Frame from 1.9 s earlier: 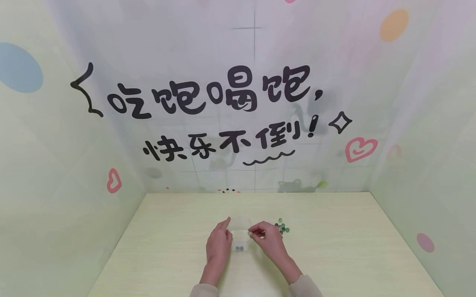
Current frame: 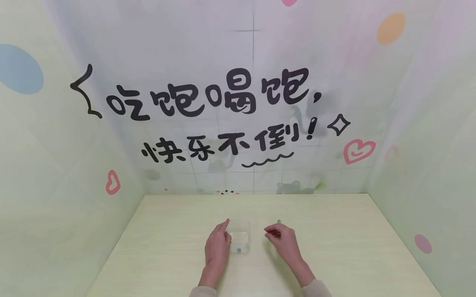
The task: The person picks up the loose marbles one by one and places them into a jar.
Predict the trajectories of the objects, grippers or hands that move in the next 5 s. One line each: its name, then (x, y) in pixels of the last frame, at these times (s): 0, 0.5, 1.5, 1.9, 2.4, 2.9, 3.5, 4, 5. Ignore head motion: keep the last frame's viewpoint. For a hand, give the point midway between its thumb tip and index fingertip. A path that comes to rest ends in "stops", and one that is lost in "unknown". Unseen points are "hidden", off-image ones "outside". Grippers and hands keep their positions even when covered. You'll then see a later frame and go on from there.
right hand: (258, 232) (267, 230) (282, 223) (281, 225) (281, 228) (281, 229) (281, 229) (282, 233) (275, 230)

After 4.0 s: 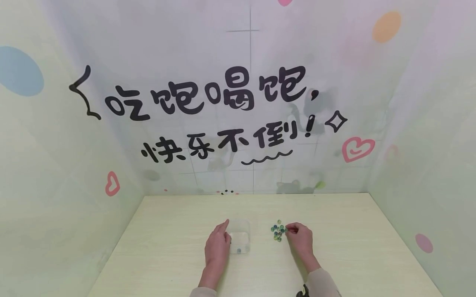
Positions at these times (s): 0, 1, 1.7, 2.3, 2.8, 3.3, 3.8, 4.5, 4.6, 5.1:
green glass marble: (286, 229) (279, 227) (262, 226) (255, 228) (251, 229) (248, 231) hidden hidden hidden hidden
right hand: (281, 230) (273, 227) (256, 225) (248, 227) (244, 229) (242, 230) (243, 230) (253, 230) (255, 231) (264, 230)

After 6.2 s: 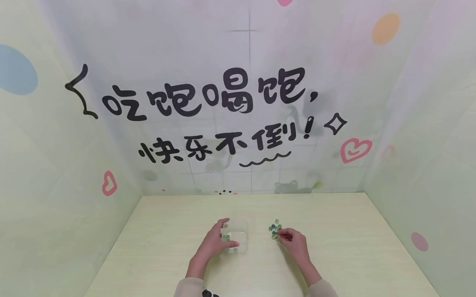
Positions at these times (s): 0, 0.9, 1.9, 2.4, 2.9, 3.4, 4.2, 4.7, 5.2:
blue-green glass marble: (279, 236) (278, 236) (274, 234) (271, 235) (267, 234) (263, 233) (254, 232) (248, 234) (247, 236)
right hand: (272, 236) (271, 239) (269, 237) (264, 235) (260, 234) (256, 232) (248, 232) (241, 234) (239, 234)

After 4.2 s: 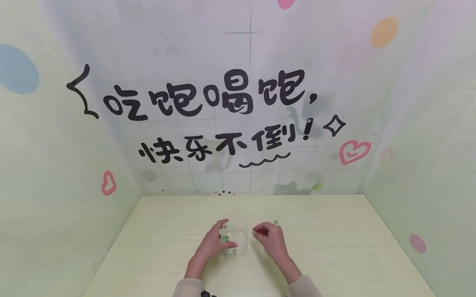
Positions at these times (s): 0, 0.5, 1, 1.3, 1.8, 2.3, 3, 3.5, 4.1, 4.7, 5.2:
right hand: (247, 232) (240, 234) (239, 235) (239, 235) (242, 234) (248, 233) (255, 230) (260, 230) (265, 231) (266, 235) (265, 237)

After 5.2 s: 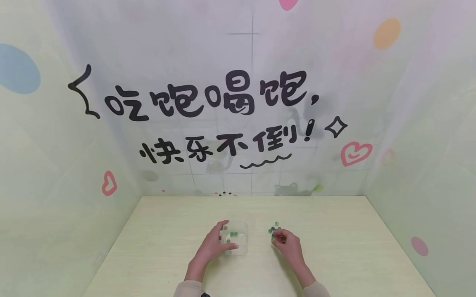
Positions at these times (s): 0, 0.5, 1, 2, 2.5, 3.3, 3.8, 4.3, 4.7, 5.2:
yellow-green glass marble: (274, 239) (274, 239) (272, 240) (272, 239) (273, 240) (270, 238) (268, 235) (265, 235) (261, 234) (256, 234)
right hand: (266, 238) (266, 239) (266, 242) (265, 242) (266, 242) (264, 237) (261, 234) (258, 233) (254, 233) (249, 233)

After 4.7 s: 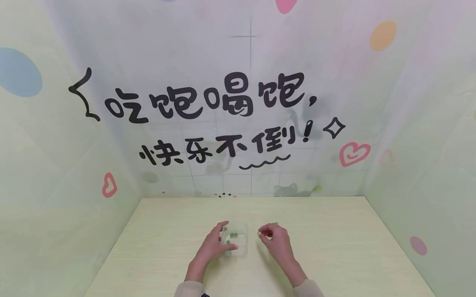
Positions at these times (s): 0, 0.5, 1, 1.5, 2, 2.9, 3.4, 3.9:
yellow-green glass marble: (260, 234) (255, 234) (251, 235) (249, 239) (247, 239) hidden hidden hidden
right hand: (253, 233) (248, 233) (243, 235) (241, 238) (240, 238) (240, 235) (242, 236) (247, 235)

